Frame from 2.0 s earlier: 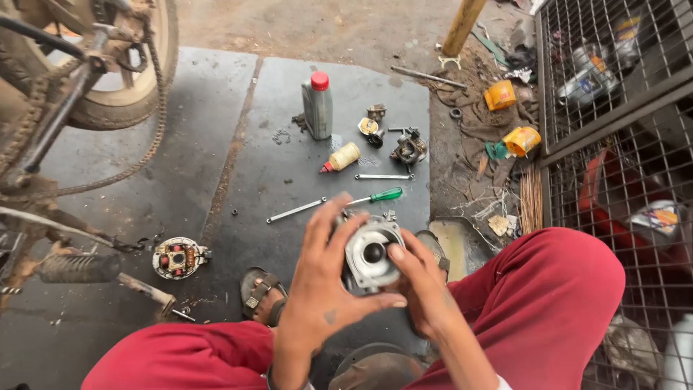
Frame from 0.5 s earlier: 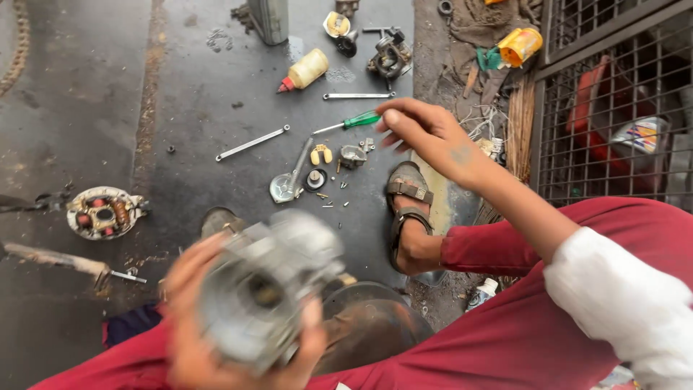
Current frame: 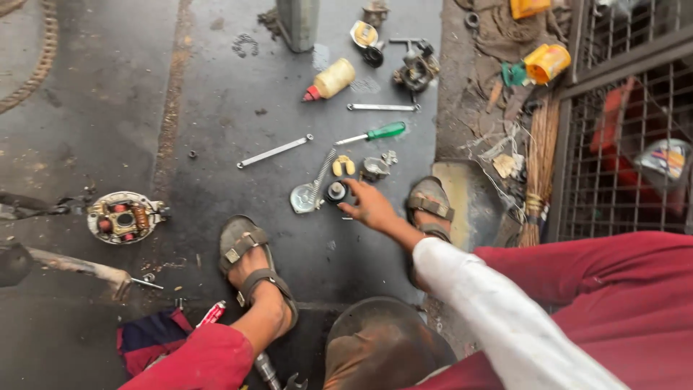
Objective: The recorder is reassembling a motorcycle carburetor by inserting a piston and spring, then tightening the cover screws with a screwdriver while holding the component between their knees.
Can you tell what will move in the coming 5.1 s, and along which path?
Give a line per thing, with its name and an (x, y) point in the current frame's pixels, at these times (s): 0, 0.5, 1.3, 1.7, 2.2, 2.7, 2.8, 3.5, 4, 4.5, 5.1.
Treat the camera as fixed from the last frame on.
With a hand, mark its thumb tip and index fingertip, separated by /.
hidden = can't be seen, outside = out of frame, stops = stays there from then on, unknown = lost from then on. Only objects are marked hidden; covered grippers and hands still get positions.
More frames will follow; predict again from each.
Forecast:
silver carburetor body: hidden (320, 360) (424, 355) (422, 348) (439, 346) (436, 333) (435, 326) (438, 325) (439, 320) (425, 244) (426, 336)
piston with black rubber diaphragm: (337, 192) (379, 107) (473, 325) (470, 335) (470, 361) (461, 345) (457, 336) (451, 328) (452, 328) (445, 335) (436, 345)
right hand: (342, 208)/(345, 185) (387, 129)/(384, 120) (448, 367)/(494, 331) (446, 383)/(493, 339) outside/(497, 371) outside/(490, 358) outside/(485, 353) (458, 372)/(462, 346) (487, 388)/(467, 340) (393, 207)/(405, 193) (447, 382)/(447, 360)

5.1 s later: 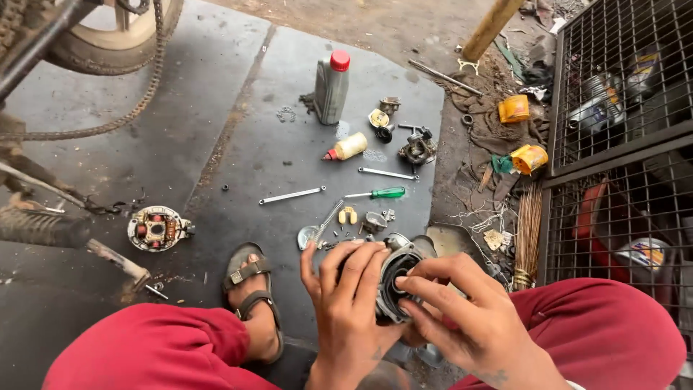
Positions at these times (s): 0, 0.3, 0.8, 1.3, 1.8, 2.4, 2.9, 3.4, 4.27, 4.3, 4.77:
silver carburetor body: (396, 276) (402, 272) (404, 271) (405, 269) (408, 273) (410, 309) outside (391, 384) (394, 378) stops
piston with black rubber diaphragm: (403, 282) (408, 276) (409, 276) (412, 283) (413, 276) (412, 314) outside (396, 389) stops
left hand: (418, 302)/(385, 251) (422, 298)/(393, 252) (417, 296)/(392, 252) (418, 294)/(394, 253) (422, 299)/(394, 251) (423, 328)/(395, 274) outside/(396, 369) outside/(393, 366) (374, 381)/(390, 360) (376, 380)/(391, 359) (379, 376)/(393, 358)
right hand: (407, 307)/(407, 276) (404, 302)/(401, 277) (399, 306)/(404, 287) (400, 306)/(411, 279) (409, 330)/(396, 293) (454, 328)/(445, 299) outside/(413, 379) (409, 382)/(410, 369) (409, 387)/(400, 347) (412, 389)/(403, 351) (414, 381)/(415, 365)

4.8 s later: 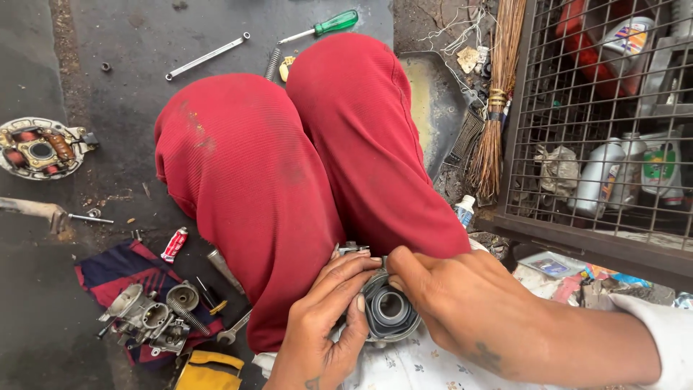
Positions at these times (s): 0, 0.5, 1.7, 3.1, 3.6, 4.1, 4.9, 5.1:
silver carburetor body: (384, 300) (388, 299) hidden hidden hidden hidden (371, 332) (371, 333)
piston with black rubber diaphragm: (391, 305) (394, 304) hidden hidden hidden hidden (381, 333) (383, 336)
left hand: (361, 300)/(375, 273) (365, 294)/(379, 270) (345, 193)/(343, 184) unknown
right hand: (406, 295)/(405, 275) (410, 303)/(412, 278) (468, 284)/(475, 289) (396, 161)/(384, 152) (366, 193)/(386, 164) (456, 216)/(445, 212) (416, 333)/(404, 305) (420, 353)/(406, 326)

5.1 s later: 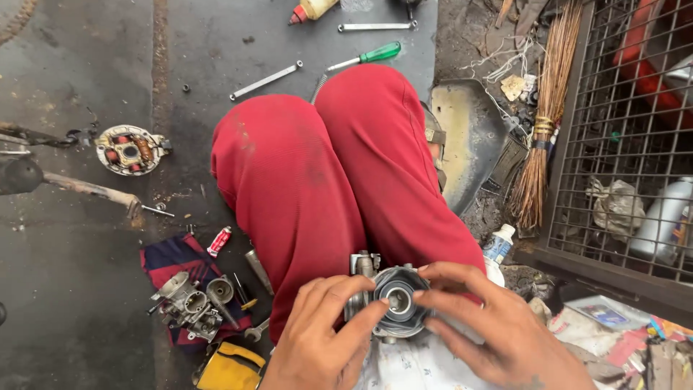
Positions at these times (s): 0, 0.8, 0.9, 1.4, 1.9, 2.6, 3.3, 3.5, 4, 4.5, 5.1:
left hand: (365, 331)/(380, 303) (381, 343)/(385, 323) (380, 350)/(388, 328) (382, 351)/(388, 331) (382, 348)/(388, 339) (377, 343)/(383, 341) (398, 339)/(402, 332) (400, 338)/(400, 333) (386, 351)/(389, 337) (379, 353)/(387, 340) (387, 346)/(398, 332)
right hand: (433, 320)/(421, 292) (425, 338)/(417, 318) (428, 340)/(417, 319) (438, 349)/(417, 324) (443, 352)/(420, 321) (434, 313)/(427, 299) (430, 319)/(423, 308) (432, 308)/(425, 295) (430, 318)/(421, 304) (442, 331)/(416, 309) (449, 332)/(422, 305)

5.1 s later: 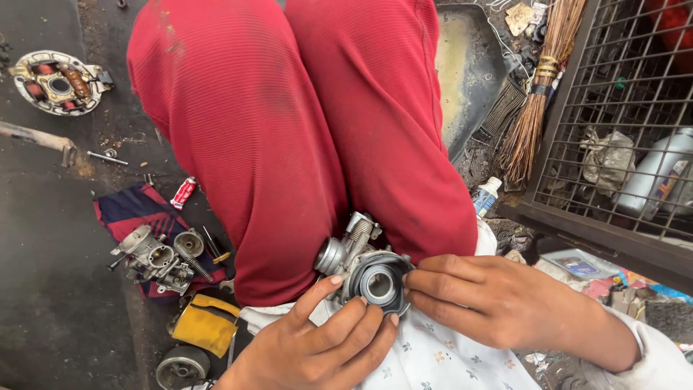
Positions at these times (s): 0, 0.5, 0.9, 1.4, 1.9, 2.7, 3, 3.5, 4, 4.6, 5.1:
silver carburetor body: (365, 271) (365, 270) (364, 273) (367, 274) (376, 271) (399, 265) stops
piston with black rubber diaphragm: (379, 285) (379, 284) (377, 288) (378, 288) (388, 285) (404, 279) (406, 282) (410, 283) (407, 280) stops
left hand: (374, 337)/(386, 321) (375, 339)/(386, 324) (373, 342)/(388, 326) (374, 338)/(388, 331) (376, 318)/(391, 298) (402, 270)/(412, 249) (400, 283)/(412, 255) (402, 279)/(409, 256) (406, 272)/(414, 248) (401, 276)/(411, 253) (393, 279)/(407, 249)
right hand: (445, 321)/(414, 292) (430, 307)/(422, 293) (419, 311)/(423, 309) (423, 293)/(425, 287) (430, 292)/(427, 281) (420, 286)/(429, 265) (424, 280)/(431, 263) (426, 281)/(430, 265) (425, 279)/(428, 263) (425, 272)/(428, 259) (425, 275)/(424, 251)

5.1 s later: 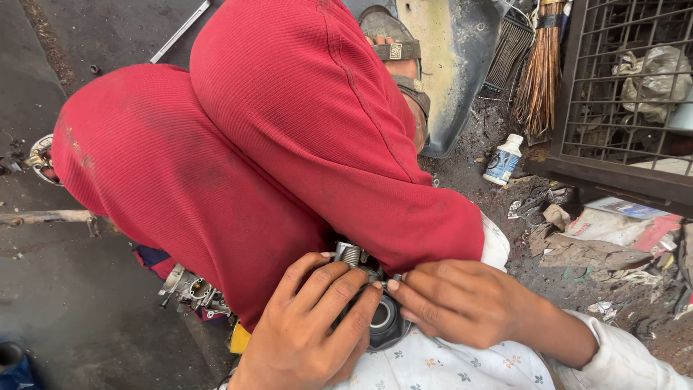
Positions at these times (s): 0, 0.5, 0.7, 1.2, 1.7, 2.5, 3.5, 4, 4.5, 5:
left hand: (366, 317)/(374, 286) (365, 319)/(370, 292) (368, 317)/(368, 289) (369, 326)/(364, 300) (370, 325)/(357, 301) (348, 312)/(344, 293) (335, 339)/(344, 316) (344, 353)/(342, 339) (337, 344)/(342, 310) (347, 330)/(342, 325)
right hand: (407, 303)/(397, 282) (421, 297)/(396, 278) (414, 291)/(392, 269) (418, 297)/(389, 280) (409, 303)/(380, 287) (412, 313)/(367, 297) (444, 300)/(426, 292) (430, 307)/(418, 298) (429, 308)/(417, 302) (431, 330)/(417, 318)

